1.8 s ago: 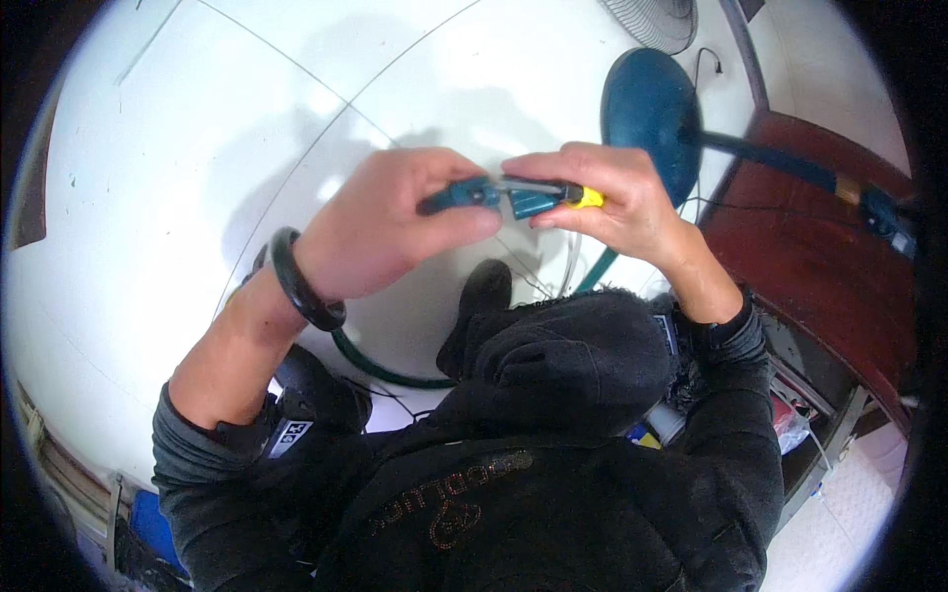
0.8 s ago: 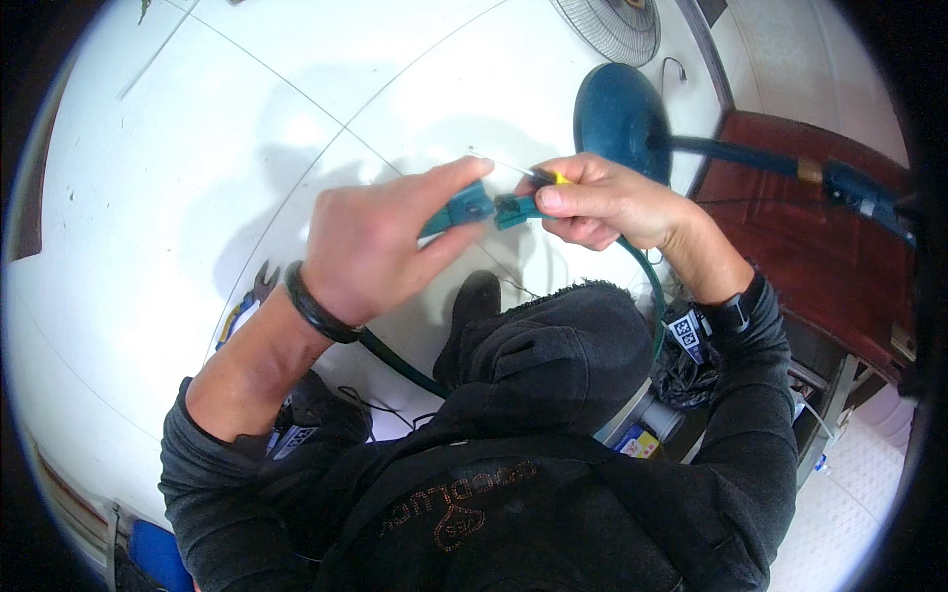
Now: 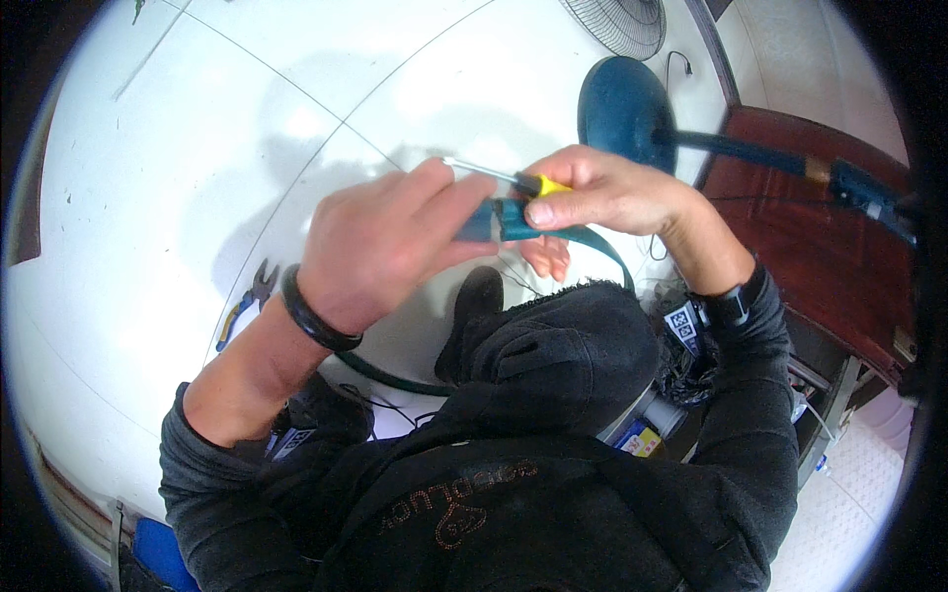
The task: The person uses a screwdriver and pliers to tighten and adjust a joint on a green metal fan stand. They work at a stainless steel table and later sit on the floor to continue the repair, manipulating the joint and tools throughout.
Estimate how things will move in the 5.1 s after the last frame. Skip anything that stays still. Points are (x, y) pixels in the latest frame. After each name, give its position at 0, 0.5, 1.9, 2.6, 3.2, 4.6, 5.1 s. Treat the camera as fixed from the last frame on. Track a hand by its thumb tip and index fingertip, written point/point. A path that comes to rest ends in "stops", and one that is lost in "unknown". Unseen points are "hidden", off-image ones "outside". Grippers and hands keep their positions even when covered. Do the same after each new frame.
green fan guard rim ring: (501, 221) (491, 205) (487, 200) (500, 248) (522, 161) (539, 201) (532, 214)
yellow and black screwdriver: (533, 184) (534, 160) (552, 169) (550, 265) (583, 121) (602, 171) (592, 174)
left hand: (477, 250)/(486, 185) (452, 238)/(471, 184) (453, 221)/(458, 203) (478, 230)/(471, 259) (498, 179)/(473, 149) (495, 243)/(493, 193) (485, 254)/(496, 186)
right hand: (519, 218)/(514, 236) (502, 211)/(511, 218) (512, 216)/(525, 212) (529, 253)/(523, 233) (545, 169)/(561, 177) (569, 211)/(578, 215) (558, 205)/(563, 229)

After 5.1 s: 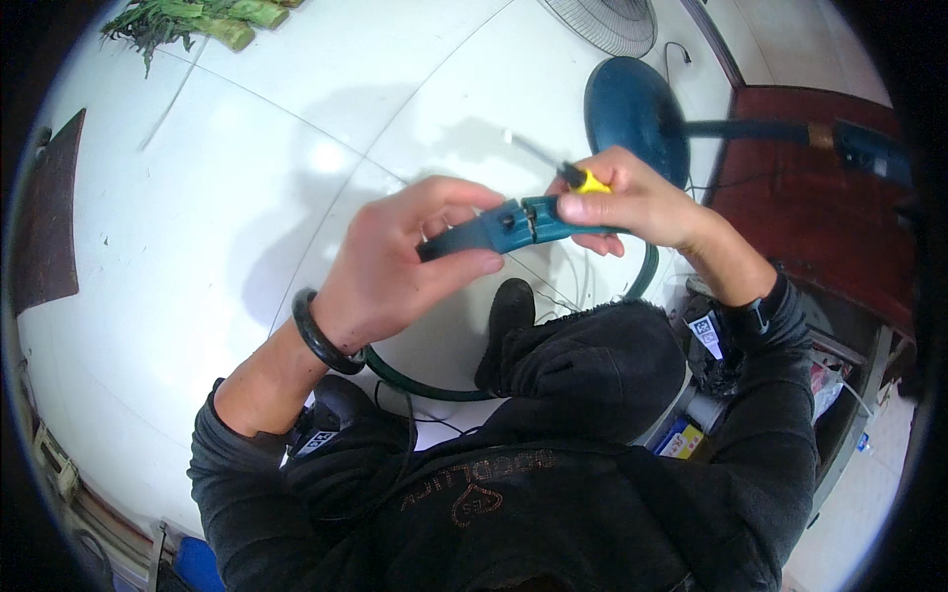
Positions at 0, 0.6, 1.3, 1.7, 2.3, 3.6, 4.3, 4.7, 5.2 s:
green fan guard rim ring: (527, 222) (501, 246) (501, 183) (501, 219) (484, 229) (483, 233) (473, 237) (468, 229) (460, 229)
yellow and black screwdriver: (578, 178) (540, 197) (548, 140) (538, 169) (579, 197) (581, 205) (570, 209) (563, 206) (548, 210)
left hand: (489, 263)/(492, 201) (477, 276)/(485, 224) (457, 226)/(467, 179) (473, 252)/(476, 206) (448, 262)/(455, 201) (456, 272)/(455, 206) (454, 270)/(463, 214) (461, 259)/(461, 210) (463, 260)/(462, 205)
right hand: (548, 211)/(561, 233) (515, 236)/(536, 253) (521, 173)/(538, 194) (509, 207)/(528, 220) (567, 224)/(584, 197) (559, 218)/(575, 230) (534, 221)/(565, 221) (522, 216)/(532, 190) (507, 253)/(510, 195)

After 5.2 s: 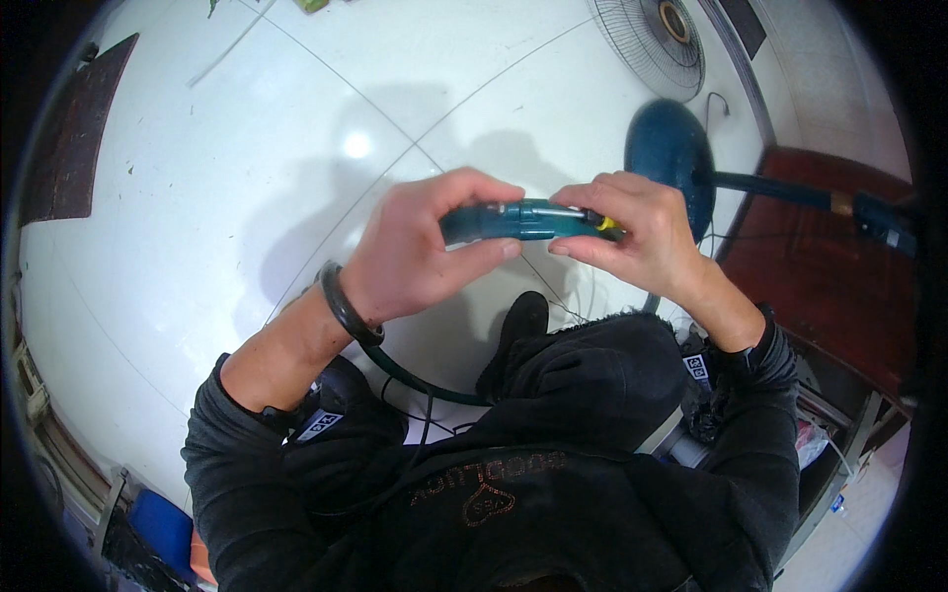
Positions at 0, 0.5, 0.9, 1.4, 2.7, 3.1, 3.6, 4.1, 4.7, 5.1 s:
green fan guard rim ring: (510, 221) (521, 224) (512, 230) (501, 216) (475, 202) (458, 199) (433, 190) (423, 180) (459, 147) (483, 135)
yellow and black screwdriver: (592, 219) (599, 218) (567, 226) (580, 219) (528, 193) (513, 186) (501, 161) hidden hidden hidden
left hand: (509, 248)/(518, 196) (513, 251)/(516, 197) (501, 256)/(500, 180) (483, 236)/(490, 145) (485, 234)/(491, 104) (478, 234)/(459, 85) (397, 216)/(398, 112) (339, 232)/(342, 206) (447, 164)/(446, 145) (463, 152)/(461, 132)
right hand: (548, 253)/(559, 199) (550, 249)/(553, 183) (551, 265)/(525, 193) (540, 240)/(514, 186) (480, 224)/(477, 183) (472, 210)/(464, 185) (453, 186)/(452, 174) (438, 171)/(437, 165) (469, 183)/(484, 145) (477, 178)/(498, 140)

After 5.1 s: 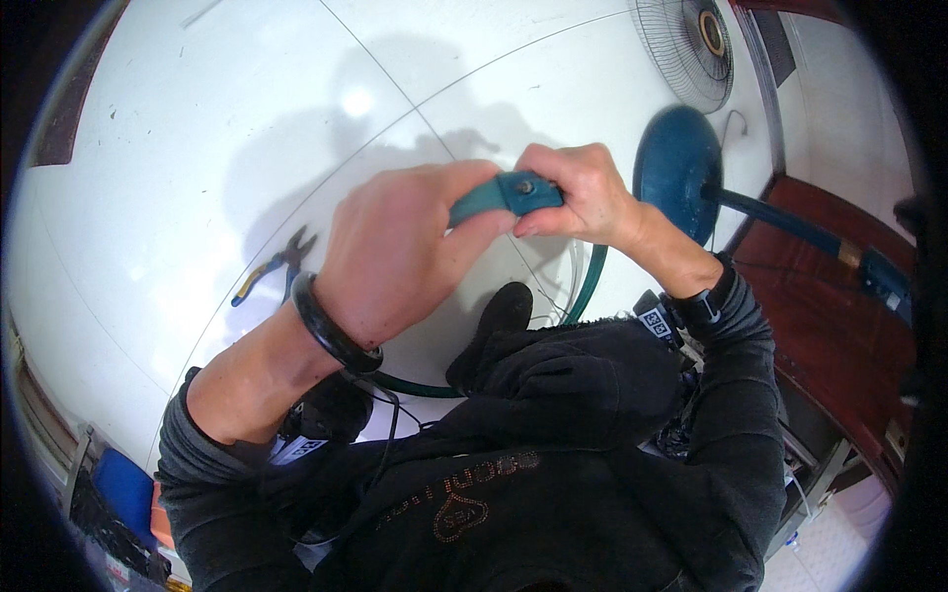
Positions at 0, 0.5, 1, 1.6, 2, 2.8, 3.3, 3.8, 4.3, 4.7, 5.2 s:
green fan guard rim ring: (515, 192) (504, 188) (508, 180) (552, 262) (545, 431) hidden hidden hidden hidden hidden hidden
yellow and black screwdriver: hidden hidden hidden (674, 240) (700, 393) hidden hidden hidden hidden hidden hidden
left hand: (494, 220)/(493, 187) (484, 220)/(480, 191) (491, 209)/(487, 179) (544, 286)/(546, 240) (537, 446)/(535, 408) unknown
right hand: (501, 240)/(527, 189) (490, 234)/(523, 183) (491, 231)/(525, 180) (553, 293)/(580, 248) (563, 457)/(566, 401) unknown

